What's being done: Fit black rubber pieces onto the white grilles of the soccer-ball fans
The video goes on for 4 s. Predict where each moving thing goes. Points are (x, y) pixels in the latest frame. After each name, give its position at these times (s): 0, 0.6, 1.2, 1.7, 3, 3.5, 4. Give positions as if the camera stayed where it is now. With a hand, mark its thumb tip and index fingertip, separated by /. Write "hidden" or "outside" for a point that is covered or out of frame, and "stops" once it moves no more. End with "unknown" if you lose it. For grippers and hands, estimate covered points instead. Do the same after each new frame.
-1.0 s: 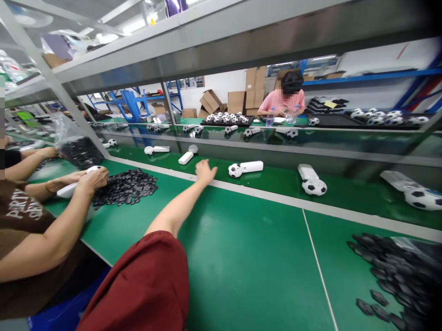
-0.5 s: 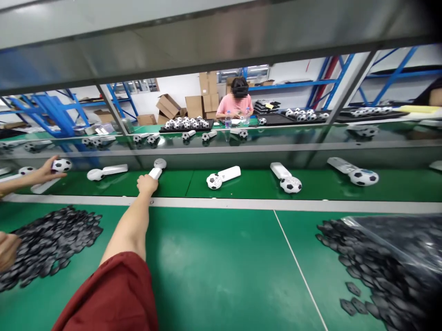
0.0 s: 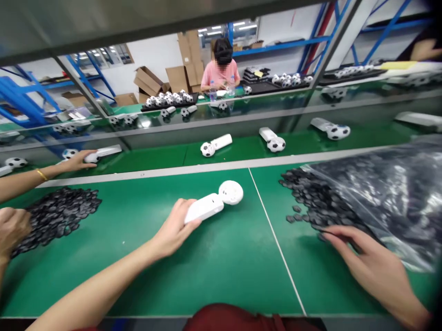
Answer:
white handheld soccer-ball fan: (215, 201) (262, 231) (263, 229) (259, 229) (259, 226) (263, 223) (264, 224)
black rubber pentagon piece: hidden (265, 240) (265, 237) (259, 236) (249, 230) hidden hidden
black rubber pentagon piece: hidden hidden hidden hidden (266, 236) (255, 237) (255, 238)
black rubber pentagon piece: hidden hidden hidden (290, 217) (294, 219) (283, 228) (270, 237)
left hand: (197, 217)/(199, 203) (266, 247)/(266, 209) (268, 243)/(265, 211) (248, 232)/(269, 211) (269, 245)/(271, 215) (263, 248)/(268, 212) (271, 249)/(271, 222)

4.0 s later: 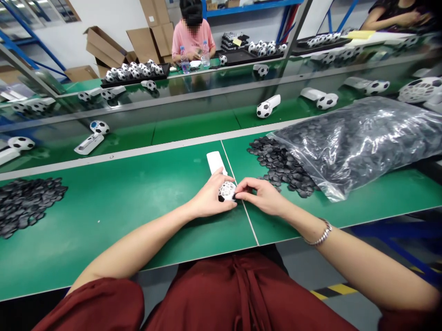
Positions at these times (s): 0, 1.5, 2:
white handheld soccer-ball fan: (223, 182) (232, 178) (229, 179)
black rubber pentagon piece: (235, 196) (217, 194) hidden
left hand: (234, 204)/(235, 183) (222, 199)/(230, 178) (229, 199)/(230, 180)
right hand: (236, 194)/(237, 195) (257, 178)/(253, 179) (234, 190)/(228, 191)

